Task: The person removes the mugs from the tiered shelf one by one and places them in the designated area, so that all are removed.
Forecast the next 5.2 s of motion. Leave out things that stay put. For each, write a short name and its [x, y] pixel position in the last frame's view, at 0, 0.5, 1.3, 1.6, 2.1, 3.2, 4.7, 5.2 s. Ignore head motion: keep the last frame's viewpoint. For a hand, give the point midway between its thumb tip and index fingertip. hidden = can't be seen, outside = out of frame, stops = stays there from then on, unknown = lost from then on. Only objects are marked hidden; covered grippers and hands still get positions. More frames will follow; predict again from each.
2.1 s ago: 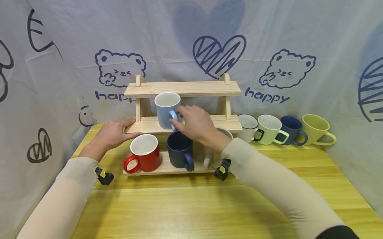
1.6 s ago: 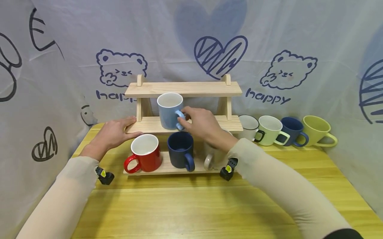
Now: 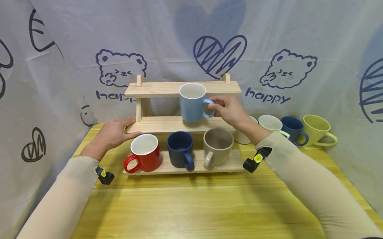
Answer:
light blue mug: [193, 102] [210, 99] [241, 98] [250, 103] [261, 111] [260, 134] [252, 149] [253, 149]
right hand: [206, 105] [223, 102] [253, 103] [262, 108] [273, 116] [271, 138] [262, 152] [261, 154]

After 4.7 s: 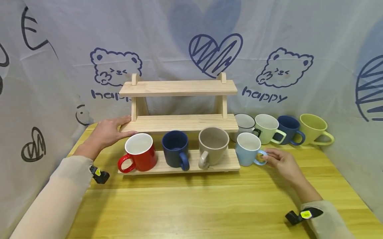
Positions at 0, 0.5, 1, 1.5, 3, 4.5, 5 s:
right hand: [258, 152] [257, 154] [260, 147] [257, 146] [208, 163] [213, 162] [220, 159]

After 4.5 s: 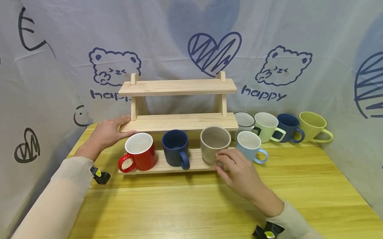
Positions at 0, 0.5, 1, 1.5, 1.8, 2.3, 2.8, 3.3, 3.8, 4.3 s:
beige mug: [215, 145] [215, 145] [217, 147] [219, 148] [219, 148] [222, 149] [236, 144] [256, 137] [276, 133] [285, 134]
right hand: [213, 160] [221, 158] [229, 155] [232, 153] [234, 153] [238, 152] [252, 149] [272, 142] [292, 139] [300, 140]

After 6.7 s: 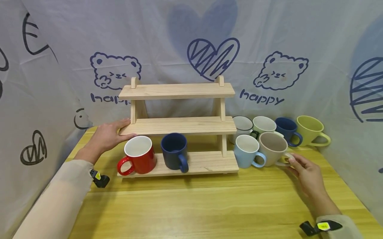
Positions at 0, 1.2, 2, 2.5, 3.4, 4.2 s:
dark blue mug: [174, 151] [174, 151] [174, 151] [174, 151] [175, 151] [181, 154]
right hand: [282, 154] [287, 150] [271, 150] [241, 156] [183, 162] [195, 154]

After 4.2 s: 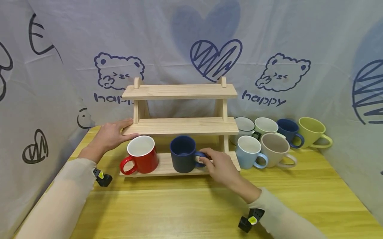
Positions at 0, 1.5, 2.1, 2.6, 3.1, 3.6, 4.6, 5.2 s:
dark blue mug: [183, 154] [269, 138] [312, 136] [309, 145] [303, 152] [298, 153] stops
right hand: [197, 154] [284, 140] [327, 141] [320, 148] [308, 154] [304, 157] [284, 147] [231, 159]

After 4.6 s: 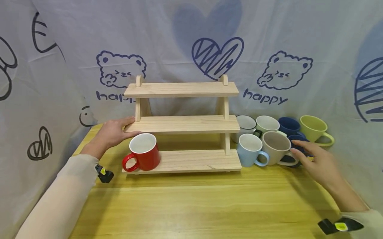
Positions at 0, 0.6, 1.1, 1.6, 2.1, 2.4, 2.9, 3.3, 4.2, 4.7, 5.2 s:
red mug: [145, 152] [145, 152] [145, 152] [145, 152] [145, 152] [144, 149] [148, 149] [153, 152] [161, 155] [170, 157] [193, 153]
right hand: [286, 145] [232, 157] [193, 165] [158, 174] [129, 173] [123, 168] [133, 170] [149, 167] [170, 161] [184, 155] [207, 152]

